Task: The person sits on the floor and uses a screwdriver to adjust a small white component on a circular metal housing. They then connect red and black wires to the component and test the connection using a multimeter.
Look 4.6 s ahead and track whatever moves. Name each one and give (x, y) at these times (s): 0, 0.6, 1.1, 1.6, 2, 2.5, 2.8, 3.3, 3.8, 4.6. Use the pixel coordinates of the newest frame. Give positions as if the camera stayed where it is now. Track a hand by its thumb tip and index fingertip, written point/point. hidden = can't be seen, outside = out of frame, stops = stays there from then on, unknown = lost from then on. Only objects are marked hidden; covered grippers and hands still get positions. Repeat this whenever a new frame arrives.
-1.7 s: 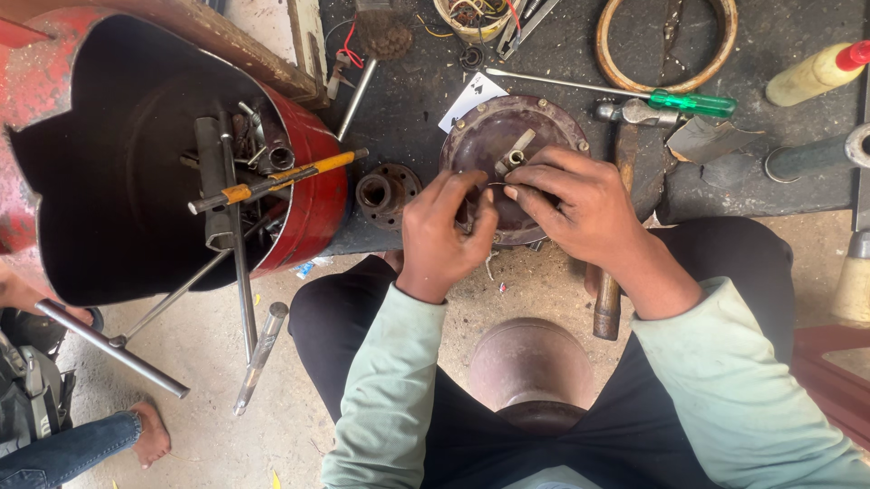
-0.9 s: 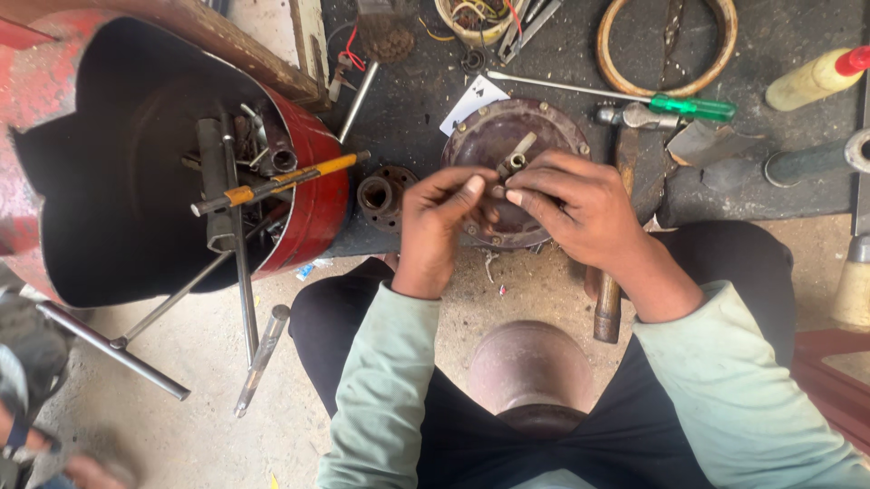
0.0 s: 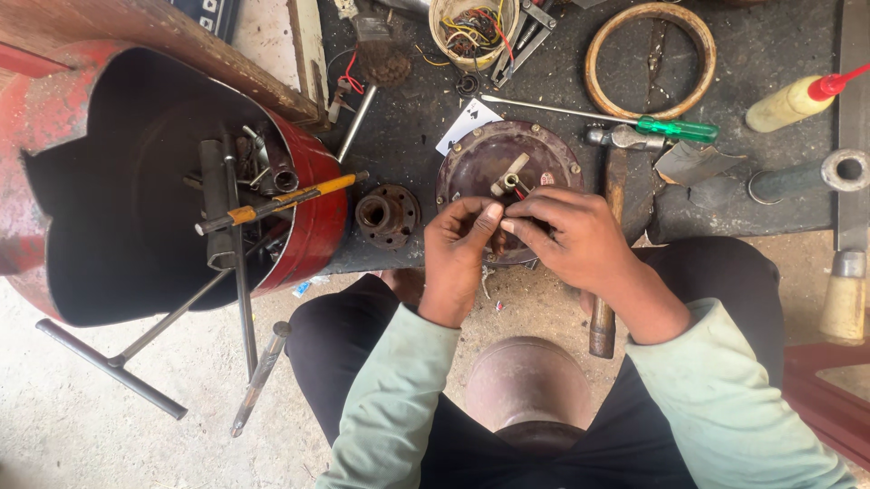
left hand: (495, 209)/(500, 209) (494, 208)/(497, 220) (469, 189)/(472, 174) (486, 199)/(488, 183) (484, 199)/(488, 183) (485, 199)/(490, 185) (488, 203)/(489, 186) (492, 203)/(488, 188) stops
right hand: (511, 226)/(513, 212) (518, 232)/(516, 218) (524, 223)/(523, 210) (525, 217)/(525, 202) (524, 216)/(524, 201) (520, 211)/(528, 198) (519, 214)/(527, 199) (518, 211)/(526, 198) (516, 212)/(518, 199) (510, 211)/(516, 203)

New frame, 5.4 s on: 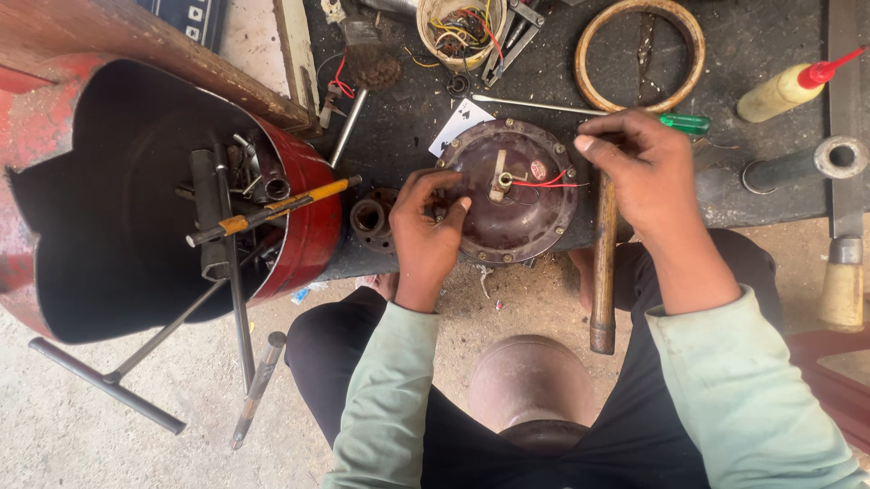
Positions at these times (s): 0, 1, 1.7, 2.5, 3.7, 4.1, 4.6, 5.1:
white cylindrical capacitor: hidden hidden hidden hidden hidden hidden (543, 164) (520, 164)
left hand: (465, 204)/(457, 176) (500, 219)/(501, 153) (499, 218)/(498, 152) (499, 218)/(494, 150) (479, 201)/(460, 160) (512, 186)/(492, 148) (512, 189)/(504, 147) (512, 191)/(500, 145)
right hand: (583, 144)/(586, 131) (579, 175)/(572, 160) (579, 131)/(586, 153) (568, 144)/(584, 142) (584, 223)/(593, 184) (585, 222)/(607, 177) (555, 176)/(554, 151) (527, 184)/(535, 156)

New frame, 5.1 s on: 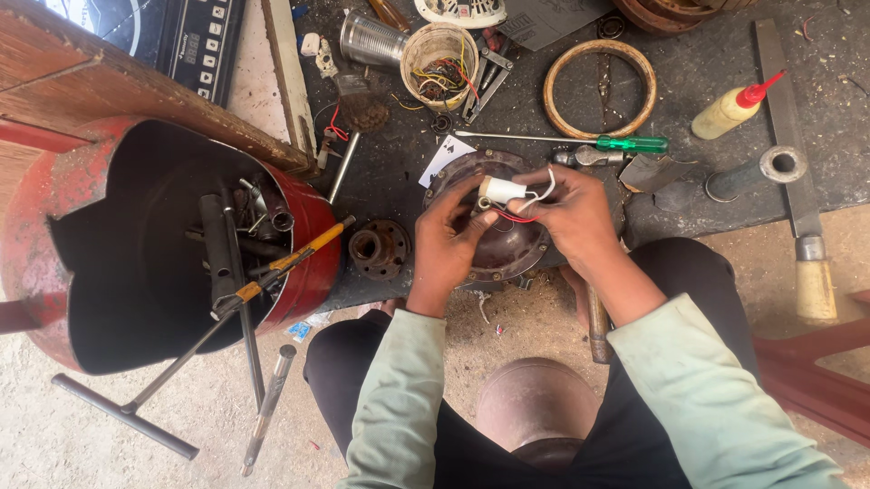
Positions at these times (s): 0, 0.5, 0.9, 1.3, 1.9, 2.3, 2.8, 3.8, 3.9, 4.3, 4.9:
white cylindrical capacitor: (503, 190) (486, 188) (490, 190) (480, 190) (469, 195) stops
pair of short red motor wires: (515, 217) (515, 217) (515, 217) (515, 217) (524, 186) (522, 187) (525, 187) (525, 193) (524, 191) (524, 187) (519, 186)
left hand: (497, 216)/(483, 175) (495, 216)/(479, 169) (500, 217)/(477, 166) (499, 211)/(462, 179) (530, 233)/(515, 193) (527, 209)/(534, 188) (529, 212)/(536, 192) (530, 221)/(536, 197) (529, 216)/(534, 202) (523, 215)/(533, 198) (516, 221)/(530, 201)
right hand: (511, 208)/(516, 183) (503, 194)/(502, 179) (520, 190)/(513, 184) (558, 156)/(556, 149) (535, 196)/(546, 186) (550, 201)/(545, 179) (548, 210)/(542, 191) (550, 218)/(553, 203) (549, 215)/(551, 206) (550, 231)/(550, 208) (556, 217)/(556, 201)

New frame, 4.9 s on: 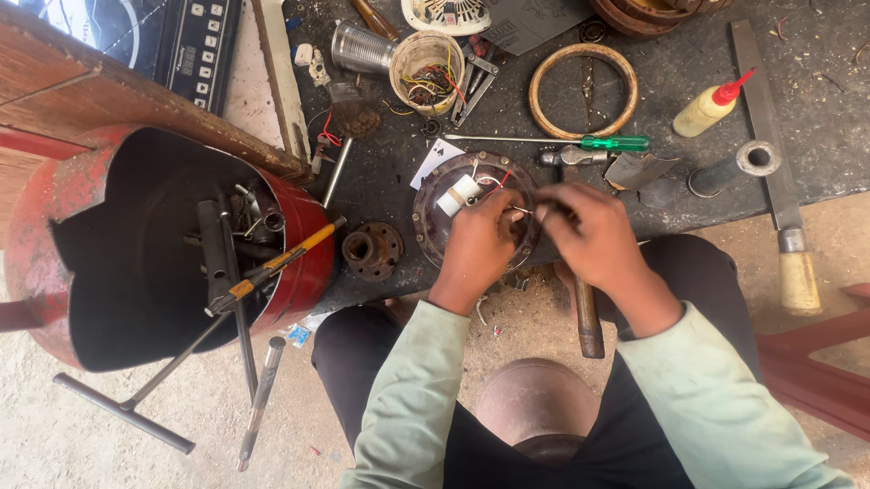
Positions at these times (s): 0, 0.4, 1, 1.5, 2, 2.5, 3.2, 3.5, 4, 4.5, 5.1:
pair of short red motor wires: (502, 182) (500, 182) (498, 180) (496, 180) (497, 179) (495, 178) (502, 200) (499, 204) (507, 210) stops
left hand: (505, 218)/(518, 198) (505, 218)/(518, 200) (510, 213)/(518, 197) (513, 213)/(518, 200) (509, 214)/(518, 197) (510, 214)/(518, 198) (484, 185)/(479, 174) (487, 179)/(488, 161) (502, 188)/(502, 178) (515, 203)/(509, 182) (511, 195)/(511, 187)
right hand: (543, 213)/(543, 197) (540, 209)/(533, 219) (538, 212)/(538, 221) (545, 225)/(543, 210) (541, 224)/(544, 204) (546, 217)/(545, 199) (548, 174)/(552, 174) (506, 178)/(508, 161) (522, 187)/(524, 183) (521, 186)/(522, 175) (523, 193)/(518, 180)

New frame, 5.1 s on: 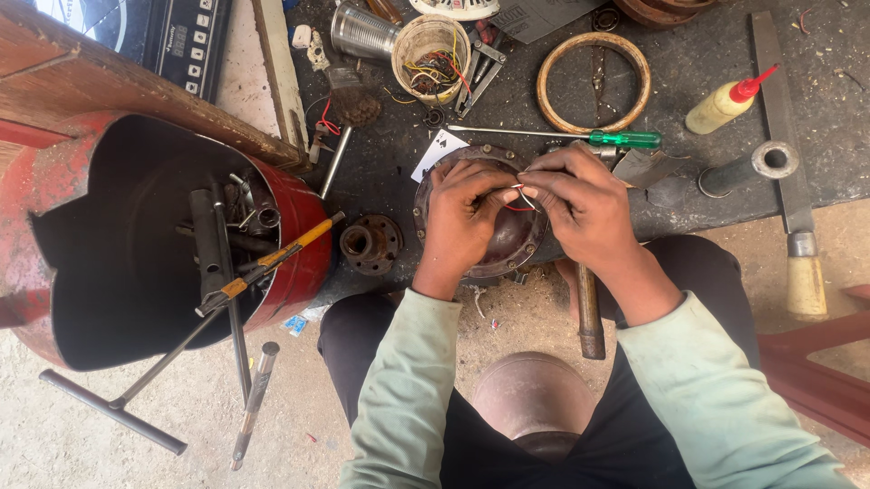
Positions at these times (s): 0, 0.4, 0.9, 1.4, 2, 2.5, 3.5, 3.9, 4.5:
right hand: (528, 189)/(523, 175) (534, 195)/(526, 180) (537, 190)/(537, 202) (531, 209)/(532, 186) (542, 182)/(548, 176) (537, 188)/(539, 204) (535, 206)/(542, 189) (552, 180)/(549, 203) (534, 191)/(535, 205)

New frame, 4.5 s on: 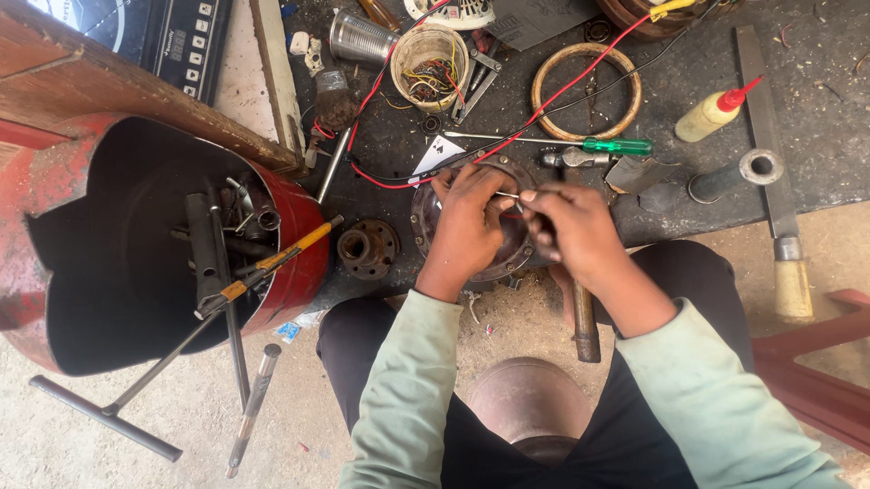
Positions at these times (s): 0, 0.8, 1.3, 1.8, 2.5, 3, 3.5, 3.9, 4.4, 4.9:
red and black test cable with probes: (465, 164) (465, 164) (441, 169) (410, 175) (445, 169) (402, 180) (374, 188) (317, 254) (341, 256) (359, 245)
left hand: (503, 200)/(510, 194) (508, 197)/(511, 176) (462, 177)/(453, 146) (509, 99)/(492, 16) outside unknown
right hand: (529, 197)/(530, 211) (551, 157)/(544, 175) unknown

